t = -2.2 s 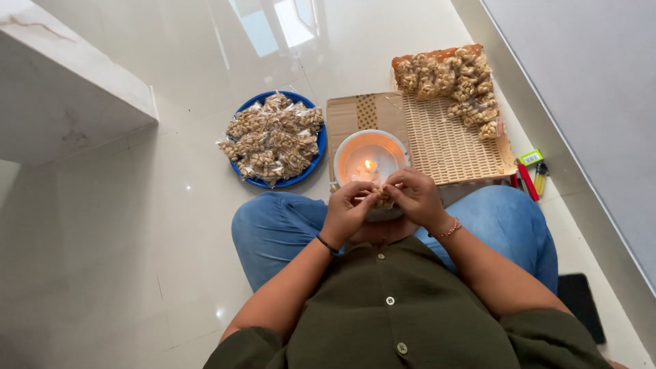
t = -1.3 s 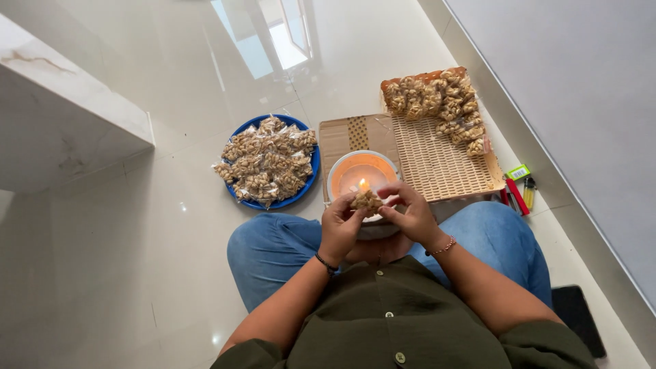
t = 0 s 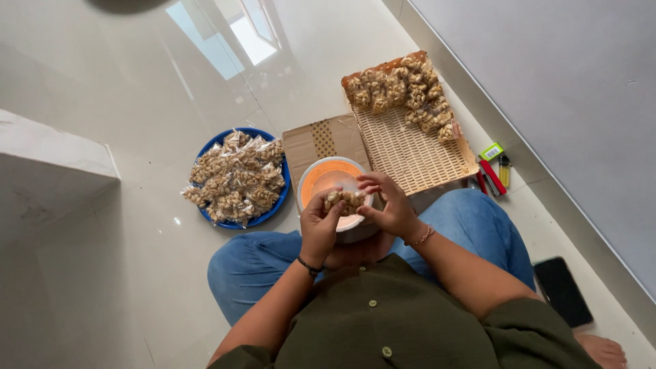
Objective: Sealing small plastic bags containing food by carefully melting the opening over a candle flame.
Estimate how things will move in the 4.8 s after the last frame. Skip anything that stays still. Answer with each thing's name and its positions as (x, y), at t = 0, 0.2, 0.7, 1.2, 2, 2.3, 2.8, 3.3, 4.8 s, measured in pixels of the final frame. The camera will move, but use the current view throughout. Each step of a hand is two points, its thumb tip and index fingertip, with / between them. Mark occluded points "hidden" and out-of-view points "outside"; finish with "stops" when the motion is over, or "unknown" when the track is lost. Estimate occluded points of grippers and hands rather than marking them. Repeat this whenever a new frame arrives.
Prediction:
small clear bag of nuts: (344, 201) (350, 201) (354, 197) (351, 197) (356, 212) (339, 209) (186, 171) (201, 175) (201, 161)
left hand: (337, 200)/(333, 187) (349, 205)/(342, 187) (351, 205)/(339, 187) (344, 205)/(341, 198) (358, 214)/(349, 205) (349, 213)/(339, 201) (194, 174)/(186, 179) (211, 175)/(198, 177) (205, 160)/(199, 161)
right hand: (353, 209)/(358, 175) (353, 212)/(353, 197) (357, 204)/(362, 193) (378, 194)/(368, 172) (361, 218)/(358, 208) (361, 226)/(356, 195) (471, 146)/(468, 150) (466, 150)/(462, 158) (428, 109)/(436, 99)

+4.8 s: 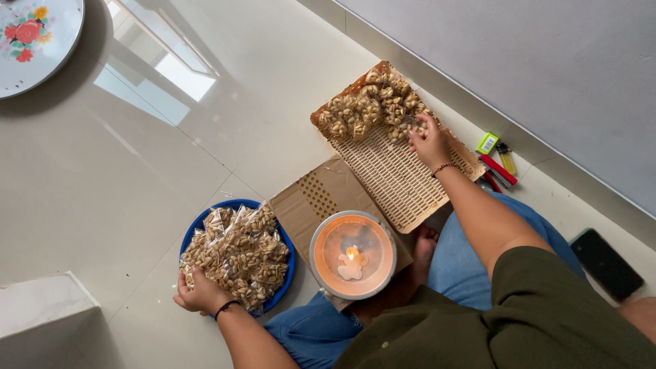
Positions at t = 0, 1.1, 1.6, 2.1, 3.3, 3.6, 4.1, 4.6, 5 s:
small clear bag of nuts: (189, 275) (195, 280) (194, 301) stops
small clear bag of nuts: (417, 130) (398, 206) (365, 350) (378, 333) (373, 328) (373, 338) (376, 327) (377, 308) (382, 320)
left hand: (193, 270)/(186, 272) (198, 292)/(186, 290) (395, 346)/(379, 321) (398, 342)/(354, 300) (361, 322)/(360, 324) (381, 324)/(366, 315) (368, 313)/(371, 311) (365, 296)/(363, 290) (371, 302)/(369, 302)
right hand: (412, 132)/(415, 118) (405, 196)/(410, 200) outside (386, 330)/(386, 323) (384, 324)/(372, 299) (374, 315)/(373, 316) (381, 306)/(375, 311) (376, 294)/(374, 290) (378, 300)/(380, 302)

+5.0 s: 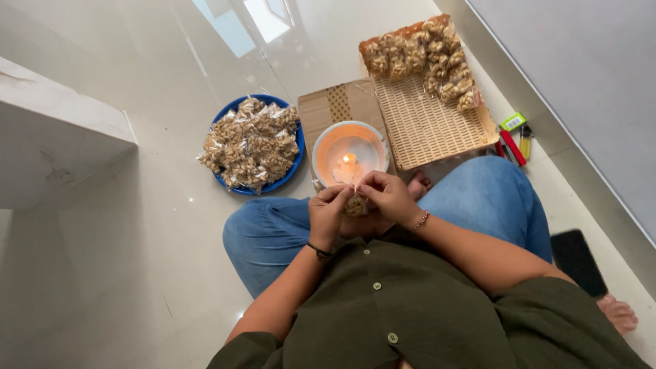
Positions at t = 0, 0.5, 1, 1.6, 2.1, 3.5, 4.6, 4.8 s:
small clear bag of nuts: (356, 204) (356, 195) (355, 195) (361, 190) (364, 182) (355, 185) (357, 185) (367, 180)
left hand: (352, 186)/(351, 187) (348, 174)/(347, 177) (347, 175)/(347, 178) (345, 176)/(347, 181) (347, 170)/(350, 176) (338, 176)/(341, 181) (342, 176)/(344, 182) (350, 169)/(353, 175)
right hand: (358, 187)/(360, 190) (360, 179)/(359, 178) (359, 174)/(357, 177) (363, 168)/(367, 173) (365, 160)/(372, 167) (357, 164)/(366, 171) (361, 165)/(368, 171) (371, 160)/(378, 166)

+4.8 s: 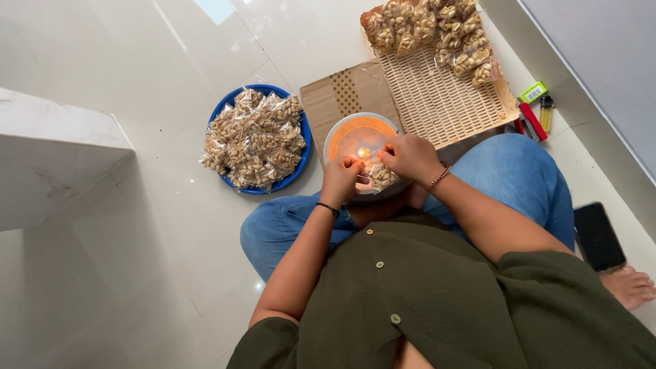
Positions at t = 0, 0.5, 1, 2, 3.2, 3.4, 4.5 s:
small clear bag of nuts: (380, 175) (375, 176) (372, 178) (395, 206) (384, 185) (385, 181) (386, 170)
left hand: (361, 164)/(364, 170) (356, 165)/(359, 171) (352, 167)/(356, 172) (381, 193)/(382, 194) (365, 172)/(366, 172) stops
right hand: (384, 154)/(391, 159) (378, 155)/(386, 160) (373, 158)/(383, 162) (391, 186)/(387, 182) (376, 164)/(376, 163) (376, 162)/(377, 160) (380, 148)/(383, 151)

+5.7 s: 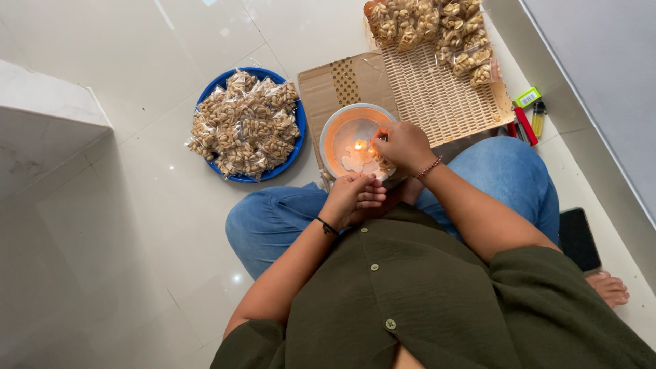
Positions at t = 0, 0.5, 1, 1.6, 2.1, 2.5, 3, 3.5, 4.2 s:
small clear bag of nuts: (384, 165) (382, 166) (379, 169) (395, 182) (396, 193) (391, 170) (379, 167) (371, 165) (380, 179)
left hand: (376, 176)/(380, 185) (376, 176)/(379, 186) (375, 176)/(379, 187) (369, 166)/(364, 157) (376, 174)/(378, 175) (372, 172)/(358, 156) (378, 176)/(372, 167) (368, 169)/(367, 168) (380, 182)/(377, 168)
right hand: (376, 142)/(379, 144) (373, 144)/(377, 147) (370, 149)/(374, 151) (384, 162)/(385, 159) (390, 177)/(388, 165) (391, 167)/(392, 149) (379, 177)/(384, 165) (376, 179)/(381, 170) (387, 167)/(384, 149)

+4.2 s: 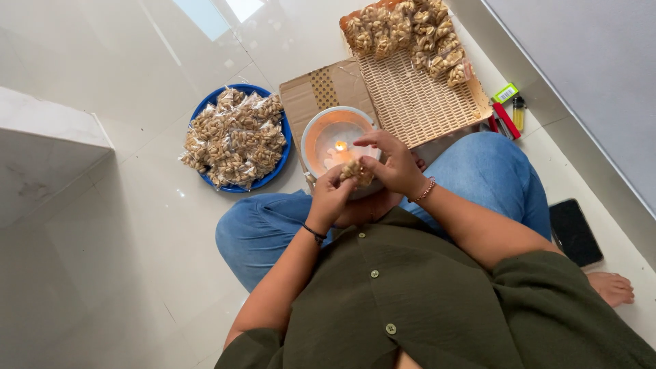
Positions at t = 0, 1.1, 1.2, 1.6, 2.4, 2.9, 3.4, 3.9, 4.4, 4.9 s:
small clear bag of nuts: (356, 171) (355, 169) (354, 168) (354, 166) (350, 179) (353, 183) (345, 167) stops
left hand: (358, 176)/(355, 164) (335, 162)/(325, 157) (334, 161)/(324, 157) (333, 160)/(325, 155) (340, 168)/(341, 166) (348, 174)/(348, 177) (355, 176)/(343, 160) (341, 176)/(335, 163) (341, 170)/(338, 166) (340, 174)/(334, 155)
right hand: (358, 158)/(355, 140) (352, 147)/(354, 149) (352, 146)/(355, 148) (351, 145)/(355, 147) (348, 169)/(347, 167) (354, 180)/(349, 164) (351, 173)/(345, 160) (346, 178)/(347, 160) (347, 178)/(347, 166) (346, 186)/(347, 152)

